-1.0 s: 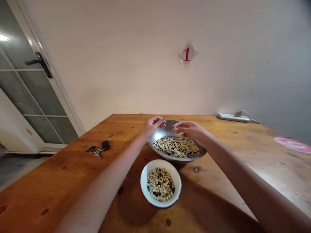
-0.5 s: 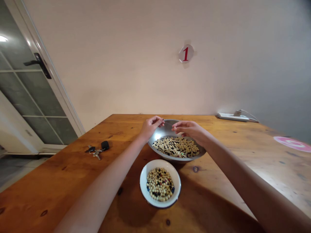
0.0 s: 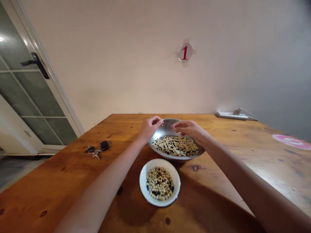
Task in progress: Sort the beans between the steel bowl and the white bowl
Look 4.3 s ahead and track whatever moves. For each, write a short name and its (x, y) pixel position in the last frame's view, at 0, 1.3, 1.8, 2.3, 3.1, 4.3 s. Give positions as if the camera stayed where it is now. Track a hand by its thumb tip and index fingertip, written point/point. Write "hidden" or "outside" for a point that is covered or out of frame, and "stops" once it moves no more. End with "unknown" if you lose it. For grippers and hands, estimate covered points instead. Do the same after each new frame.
left hand: (163, 120)/(163, 124) (166, 127)/(166, 133) (167, 140)/(165, 142) (165, 149)/(165, 146) (167, 132)/(168, 129) (168, 132)/(170, 128)
right hand: (174, 129)/(172, 128) (159, 159)/(154, 164) (160, 168)/(151, 171) (166, 135)/(164, 137) (172, 131)/(172, 131) (171, 131)/(175, 129)

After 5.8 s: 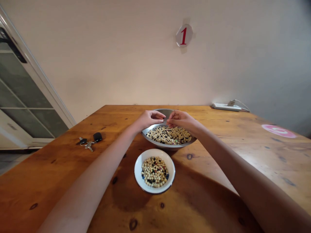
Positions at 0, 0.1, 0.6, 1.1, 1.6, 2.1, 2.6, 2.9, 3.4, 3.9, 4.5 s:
thin needle-like pick: hidden hidden hidden hidden hidden hidden hidden hidden hidden (152, 104) (158, 106)
left hand: (163, 122)/(165, 118) (163, 122)/(165, 118) (164, 122)/(165, 119) (164, 122)/(165, 118) (163, 121)/(165, 116) (163, 120)/(166, 118) (163, 120)/(166, 118) (165, 121)/(167, 119) (165, 120)/(163, 121) (150, 103)/(149, 104) (157, 107)/(156, 108)
right hand: (167, 121)/(170, 120) (167, 121)/(170, 120) (167, 121)/(170, 120) (166, 122)/(170, 121) (166, 122)/(170, 121) (166, 123)/(169, 122) (166, 122)/(170, 121) (166, 122)/(169, 121) (166, 121)/(167, 121) (163, 137)/(161, 137) (169, 141)/(166, 142)

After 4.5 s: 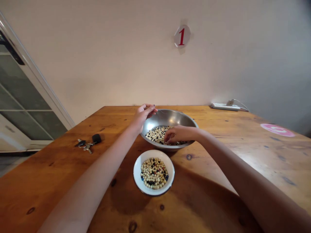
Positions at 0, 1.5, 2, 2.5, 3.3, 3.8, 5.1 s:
small black bean: hidden (171, 116) (171, 116) (171, 116) (173, 115) (173, 116) (168, 122)
thin needle-like pick: (157, 107) (162, 110) (162, 110) (164, 111) (165, 113) (167, 114) hidden
left hand: (156, 107)/(155, 109) (157, 108)/(155, 110) (157, 107)/(155, 109) (159, 108)/(156, 110) (159, 108)/(157, 110) (161, 113)/(160, 113) (167, 126)/(168, 122)
right hand: (169, 142)/(165, 143) (173, 118)/(172, 115) (174, 117)/(172, 114) (174, 116)/(171, 114) (174, 116)/(171, 116) (174, 117)/(171, 118) (170, 122)/(170, 121)

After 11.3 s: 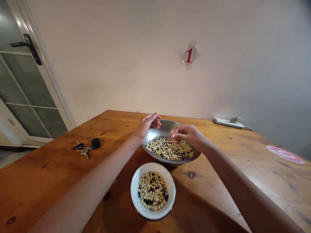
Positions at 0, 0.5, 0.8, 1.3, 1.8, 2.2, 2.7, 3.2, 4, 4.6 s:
left hand: (158, 115)/(161, 119) (164, 119)/(165, 126) (165, 136)/(163, 137) (158, 153)/(162, 153) (160, 148)/(165, 146) (162, 131)/(159, 126) (157, 123)/(154, 120) (159, 124)/(156, 122) (160, 125)/(157, 123) (161, 125)/(158, 124)
right hand: (171, 136)/(172, 139) (157, 169)/(164, 168) (154, 170)/(166, 169) (174, 132)/(177, 137) (177, 129)/(179, 131) (178, 127)/(180, 129) (177, 128)/(179, 130) (174, 130)/(175, 131) stops

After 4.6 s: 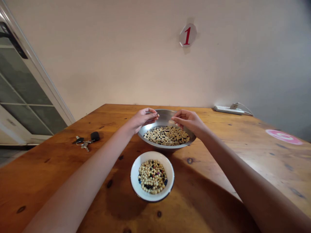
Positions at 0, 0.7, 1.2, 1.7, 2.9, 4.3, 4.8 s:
small pale yellow bean: (158, 115) (158, 116) (162, 121) hidden hidden hidden hidden
left hand: (158, 114)/(155, 113) (158, 115)/(155, 114) (162, 122)/(159, 117) (158, 132)/(159, 127) (165, 120)/(161, 115) (164, 118)/(160, 116) (165, 117)/(163, 118)
right hand: (172, 119)/(174, 120) (170, 121)/(172, 122) (167, 128)/(168, 128) (169, 122)/(170, 127) (164, 126)/(166, 132) (166, 126)/(172, 134) (165, 122)/(167, 130)

